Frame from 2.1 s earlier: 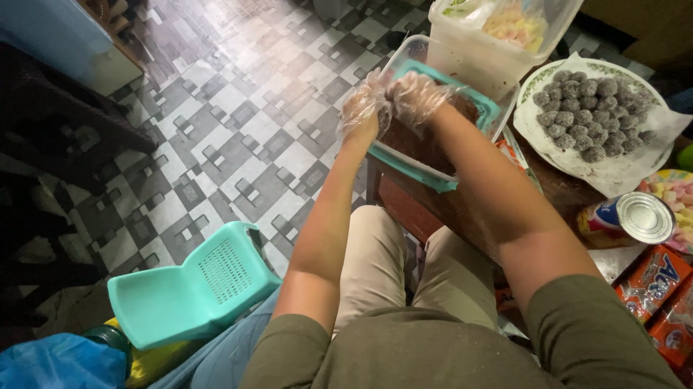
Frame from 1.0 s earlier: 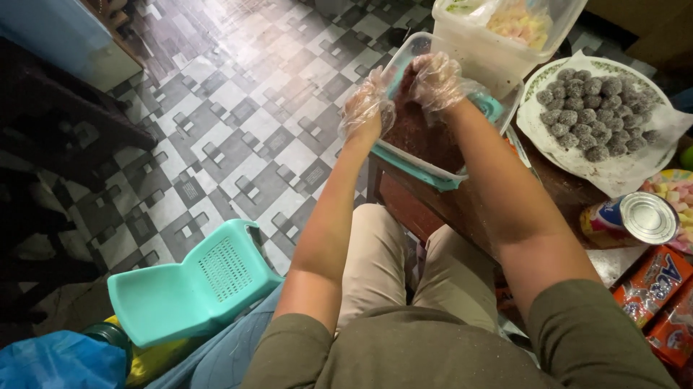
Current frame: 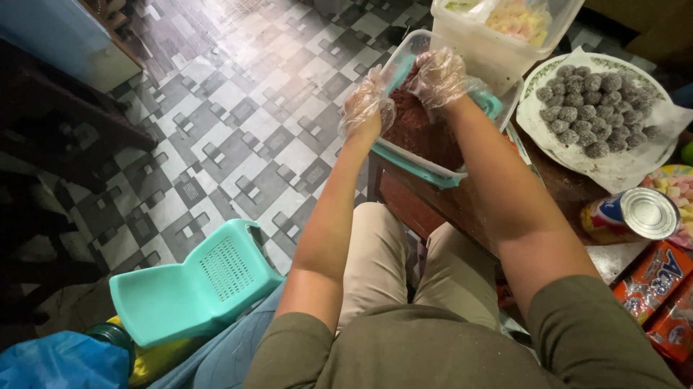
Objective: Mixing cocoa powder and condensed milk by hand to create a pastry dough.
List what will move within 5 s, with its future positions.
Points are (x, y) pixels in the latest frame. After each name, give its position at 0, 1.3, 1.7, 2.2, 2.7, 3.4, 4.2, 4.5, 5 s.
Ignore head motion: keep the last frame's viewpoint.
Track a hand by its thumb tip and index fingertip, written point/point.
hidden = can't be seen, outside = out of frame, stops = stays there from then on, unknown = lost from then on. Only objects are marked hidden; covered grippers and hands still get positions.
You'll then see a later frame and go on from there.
left hand: (375, 84)/(377, 74) (377, 71)/(378, 78) (377, 73)/(381, 76) (381, 75)/(381, 76) (378, 89)/(376, 70) (377, 75)/(379, 82) (377, 93)/(374, 69) (377, 71)/(384, 88) (376, 81)/(379, 81)
right hand: (397, 92)/(401, 86) (398, 96)/(398, 97) (402, 94)/(403, 99) (421, 142)/(407, 107) (419, 134)/(411, 101) (408, 124)/(407, 98) (398, 111)/(405, 94) (399, 111)/(409, 98) (394, 101)/(408, 94)

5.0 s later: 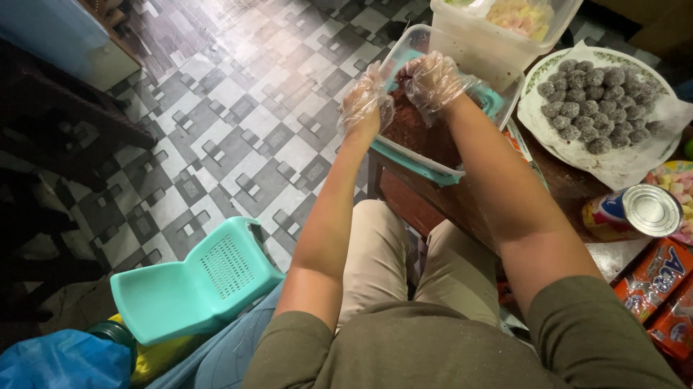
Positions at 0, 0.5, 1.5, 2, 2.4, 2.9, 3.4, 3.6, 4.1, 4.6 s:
left hand: (374, 76)/(377, 77) (372, 77)/(378, 73) (380, 89)/(385, 56) (373, 65)/(381, 78) (373, 66)/(380, 79) (374, 67)/(380, 80) (370, 78)/(375, 72) (374, 99)/(373, 62) (373, 67)/(378, 77) (373, 72)/(377, 76)
right hand: (393, 97)/(407, 90) (391, 89)/(408, 89) (410, 123)/(399, 97) (392, 77)/(391, 87) (408, 82)/(411, 68) (406, 127)/(413, 96) (391, 104)/(402, 101) (384, 93)/(392, 99) (407, 121)/(408, 95) (390, 101)/(405, 98)

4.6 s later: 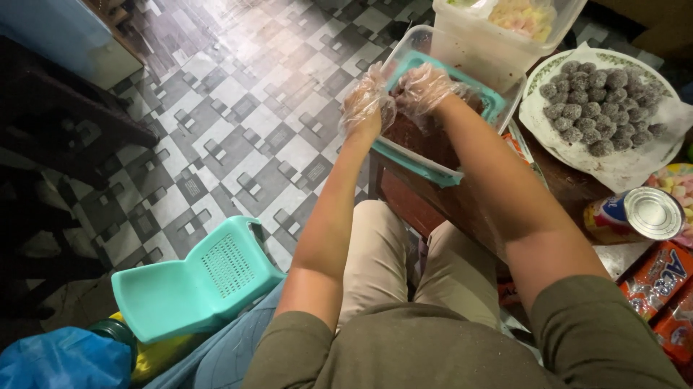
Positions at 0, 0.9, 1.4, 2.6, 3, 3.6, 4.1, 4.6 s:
left hand: (377, 74)/(380, 77) (380, 72)/(378, 76) (380, 83)/(375, 69) (378, 89)/(374, 68) (374, 96)/(372, 64) (373, 93)/(372, 64) (372, 81)/(375, 64) (377, 82)/(376, 64)
right hand: (393, 103)/(408, 99) (407, 84)/(408, 81) (405, 80)/(416, 78) (406, 72)/(402, 73) (409, 107)/(405, 71) (411, 77)/(404, 76) stops

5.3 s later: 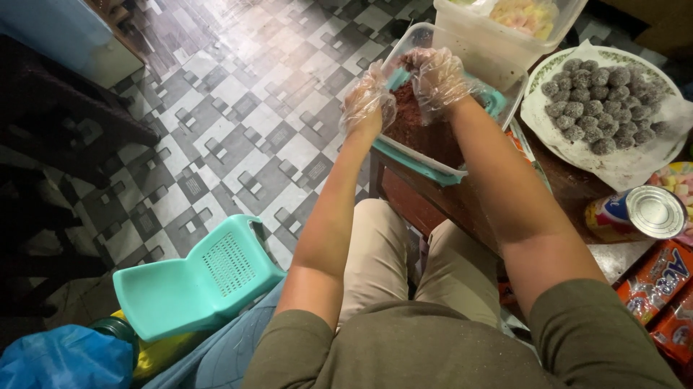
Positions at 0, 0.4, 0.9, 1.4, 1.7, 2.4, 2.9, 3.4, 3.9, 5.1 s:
left hand: (374, 94)/(373, 62) (377, 87)/(375, 64) (378, 74)/(376, 67) (375, 75)/(376, 66) (377, 70)/(378, 70) (370, 92)/(377, 67) (374, 89)/(373, 63) (376, 68)/(379, 77) (376, 77)/(376, 70) (377, 91)/(380, 96)
right hand: (409, 120)/(404, 63) (407, 70)/(406, 70) (414, 87)/(395, 66) (407, 105)/(402, 71) (412, 122)/(401, 72) (407, 119)/(401, 64) (403, 112)/(396, 68) (412, 126)/(404, 67) (408, 123)/(401, 78) (398, 86)/(403, 96)

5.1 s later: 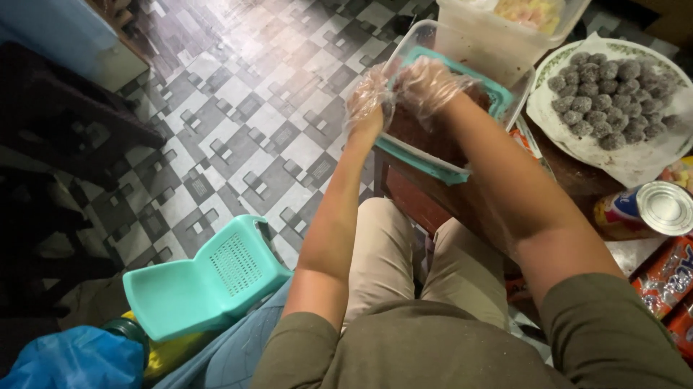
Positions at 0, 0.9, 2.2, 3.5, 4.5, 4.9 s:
orange Ace biscuit pack: (664, 277) (664, 277) (664, 277) (664, 277) (615, 276) (519, 232)
left hand: (378, 92)/(381, 97) (395, 91)/(388, 88) (392, 89)/(395, 80) (387, 244)/(361, 235) (471, 259)/(471, 250) (505, 252)/(530, 228)
right hand: (399, 87)/(404, 97) (455, 158)/(467, 90) (461, 57)/(471, 41) (533, 213)/(540, 177) (623, 326)/(640, 272) (638, 256)/(687, 228)

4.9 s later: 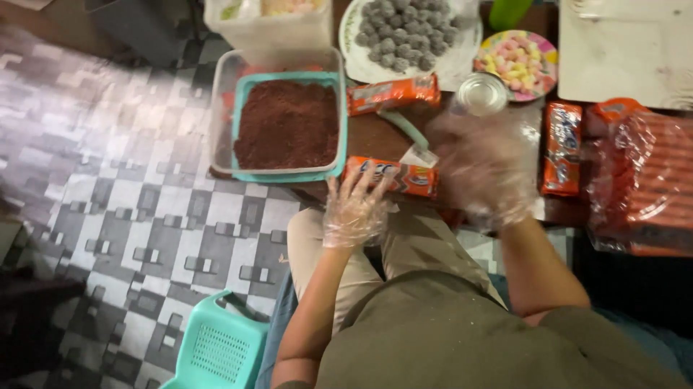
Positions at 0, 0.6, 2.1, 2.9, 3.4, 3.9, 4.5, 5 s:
tin can of condensed milk: (480, 99) (473, 115) (421, 149) (387, 156) (371, 162) (358, 165) (363, 168) (394, 152)
orange Ace biscuit pack: (392, 177) (393, 186) (384, 179) (375, 184) (365, 185) (360, 188) (365, 186) (377, 182)
left hand: (389, 200)/(389, 171) (388, 203)/(365, 164) (377, 200)/(355, 165) (380, 203)/(356, 164) (373, 205)/(341, 164) (372, 209)/(348, 167) (372, 202)/(343, 163) (370, 204)/(341, 168)
right hand: (450, 153)/(462, 113) (450, 129)/(489, 90) (403, 179)/(424, 107) (379, 183)/(393, 106) (368, 182)/(379, 106) (362, 188)/(370, 116) (374, 180)/(384, 109) (403, 174)/(417, 106)

